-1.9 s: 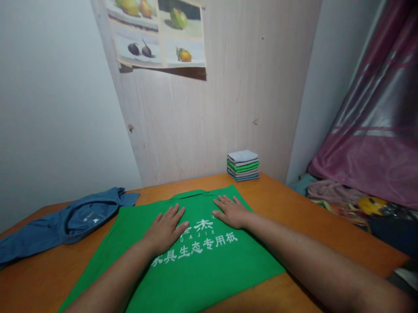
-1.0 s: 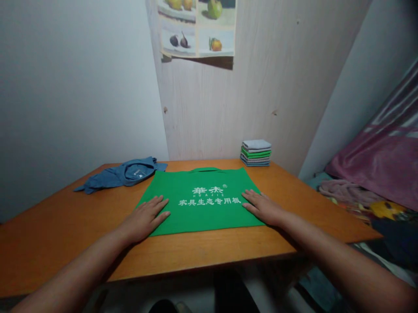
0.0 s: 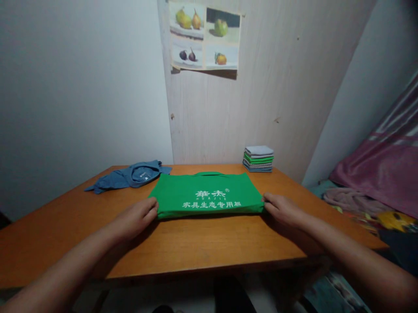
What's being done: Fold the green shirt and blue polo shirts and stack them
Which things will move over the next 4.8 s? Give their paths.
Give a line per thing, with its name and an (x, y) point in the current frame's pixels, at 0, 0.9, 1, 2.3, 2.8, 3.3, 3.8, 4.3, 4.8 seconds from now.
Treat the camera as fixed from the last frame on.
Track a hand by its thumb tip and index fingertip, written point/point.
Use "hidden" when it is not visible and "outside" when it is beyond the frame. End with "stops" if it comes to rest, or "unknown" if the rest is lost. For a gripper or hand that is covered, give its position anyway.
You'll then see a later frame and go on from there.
green polo shirt: (209, 195) (207, 197) (206, 198) (193, 190) stops
right hand: (265, 205)/(263, 207) (257, 200)/(263, 204) (257, 199)/(263, 204) (212, 204)/(215, 194) (241, 190)/(248, 184) (242, 193)/(248, 184) (238, 200)/(243, 190) (230, 194)/(236, 185) (251, 197)/(258, 190)

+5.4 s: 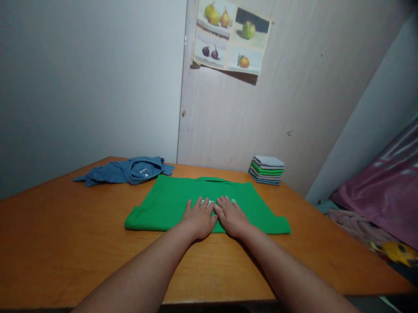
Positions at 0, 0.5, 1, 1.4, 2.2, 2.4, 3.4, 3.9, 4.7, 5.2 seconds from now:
left hand: (217, 215)/(214, 204) (210, 213)/(211, 203) (211, 215)/(208, 205) (168, 206)/(164, 204) (147, 213)/(137, 216) (147, 212)/(137, 216) (181, 207)/(167, 198) (184, 208)/(166, 197) (160, 207)/(147, 198) (183, 214)/(176, 202)
right hand: (214, 207)/(216, 199) (212, 207)/(212, 196) (208, 213)/(210, 202) stops

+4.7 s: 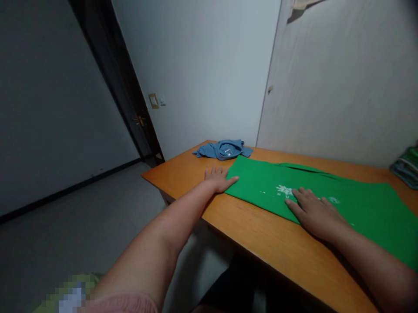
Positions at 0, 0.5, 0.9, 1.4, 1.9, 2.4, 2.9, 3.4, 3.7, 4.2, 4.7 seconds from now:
left hand: (237, 178)/(228, 170) (256, 189)/(251, 179) (236, 181)/(231, 172) (251, 182)/(246, 172) (257, 177)/(250, 168) (266, 172)/(257, 164) (278, 171)/(271, 164) (284, 173)/(277, 166) (273, 171)/(265, 164) (252, 160)/(244, 157) (260, 174)/(253, 165)

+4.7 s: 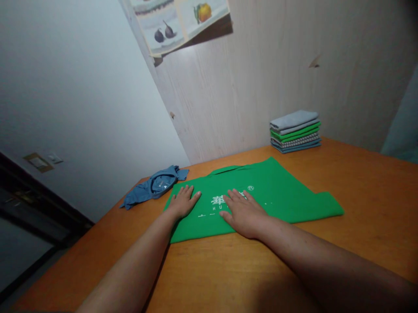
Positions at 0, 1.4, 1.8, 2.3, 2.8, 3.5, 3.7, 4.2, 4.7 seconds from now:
left hand: (200, 195)/(194, 187) (170, 217)/(165, 210) (218, 203)/(214, 191) (223, 213)/(219, 196) (222, 211)/(217, 194) unknown

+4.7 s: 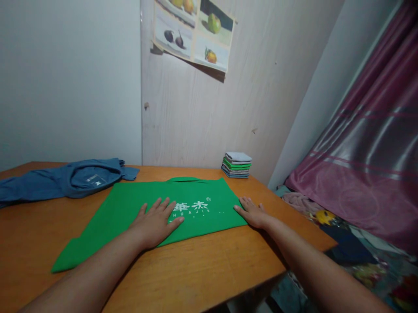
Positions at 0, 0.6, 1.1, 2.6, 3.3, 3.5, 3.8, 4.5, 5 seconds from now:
green polo shirt: (172, 208) (172, 208) (172, 208) (172, 208) (172, 208) (172, 208) (172, 208) (188, 210) (187, 209)
right hand: (234, 206)/(240, 198) (188, 243)/(188, 216) (235, 213)/(237, 203) (238, 208)/(242, 198) (242, 217)/(241, 206) (244, 215)/(243, 206) (243, 200)/(241, 197) (215, 187)/(210, 180) (215, 188)/(211, 188)

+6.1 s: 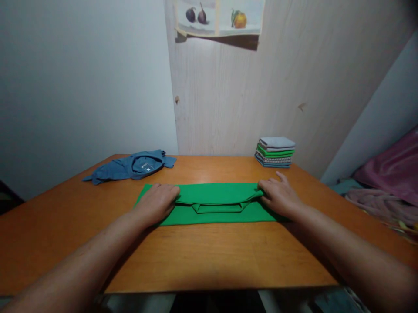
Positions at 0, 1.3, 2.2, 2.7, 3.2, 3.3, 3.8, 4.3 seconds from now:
left hand: (174, 200)/(174, 201) (167, 219)/(164, 221) (145, 221)/(148, 219) (122, 208)/(126, 207) (138, 207)/(139, 207) (155, 196)/(156, 195) (215, 205)/(215, 193) (215, 207)/(213, 191)
right hand: (261, 195)/(261, 193) (280, 213)/(278, 212) (292, 211)/(287, 211) (275, 213)/(276, 213) unknown

